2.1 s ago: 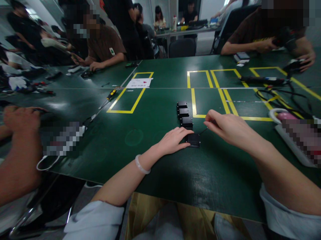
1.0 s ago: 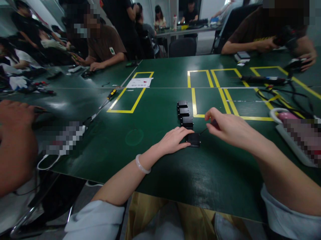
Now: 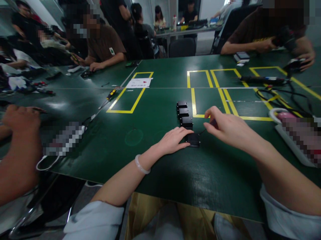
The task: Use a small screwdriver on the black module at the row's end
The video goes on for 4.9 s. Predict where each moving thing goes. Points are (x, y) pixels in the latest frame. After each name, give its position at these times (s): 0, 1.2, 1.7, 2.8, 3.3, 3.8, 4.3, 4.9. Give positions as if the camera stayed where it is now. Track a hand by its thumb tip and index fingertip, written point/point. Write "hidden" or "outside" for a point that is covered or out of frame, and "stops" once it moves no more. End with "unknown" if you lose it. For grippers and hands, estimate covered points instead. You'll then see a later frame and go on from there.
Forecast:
right hand: (205, 125)/(206, 119) (207, 123)/(207, 121) (205, 122)/(209, 121) (205, 125)/(209, 126) (204, 124)/(208, 125) (207, 124)/(207, 122) (207, 125)/(206, 120) (206, 125)/(208, 123)

